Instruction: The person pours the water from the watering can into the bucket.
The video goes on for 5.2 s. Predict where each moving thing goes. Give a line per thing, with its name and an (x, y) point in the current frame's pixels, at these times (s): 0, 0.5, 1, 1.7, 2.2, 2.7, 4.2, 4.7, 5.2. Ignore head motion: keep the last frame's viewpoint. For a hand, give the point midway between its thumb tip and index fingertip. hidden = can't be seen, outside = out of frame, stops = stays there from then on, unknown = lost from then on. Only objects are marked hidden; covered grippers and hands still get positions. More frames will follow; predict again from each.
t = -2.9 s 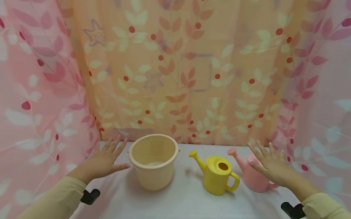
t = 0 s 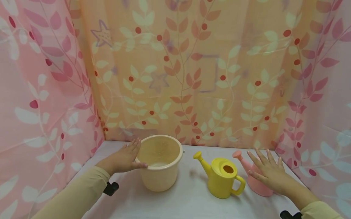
right hand: (248, 162) (247, 161) (246, 162) (243, 166) (238, 171) (236, 177) (236, 186) (236, 186) (236, 180)

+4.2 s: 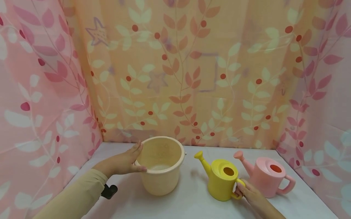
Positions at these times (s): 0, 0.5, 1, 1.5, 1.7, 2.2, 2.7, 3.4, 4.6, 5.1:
yellow watering can: (223, 180) (222, 180) (224, 180) (226, 177) (227, 172) (227, 162) (221, 149) (210, 140) (201, 139) (199, 139)
right hand: (238, 188) (238, 188) (238, 182) (243, 179) (244, 174) (244, 163) (238, 147) (224, 133) (211, 130) (208, 130)

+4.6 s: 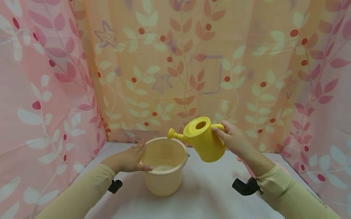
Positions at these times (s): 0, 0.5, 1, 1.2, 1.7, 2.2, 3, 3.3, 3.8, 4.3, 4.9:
right hand: (214, 132) (211, 131) (211, 131) (210, 132) (208, 132) stops

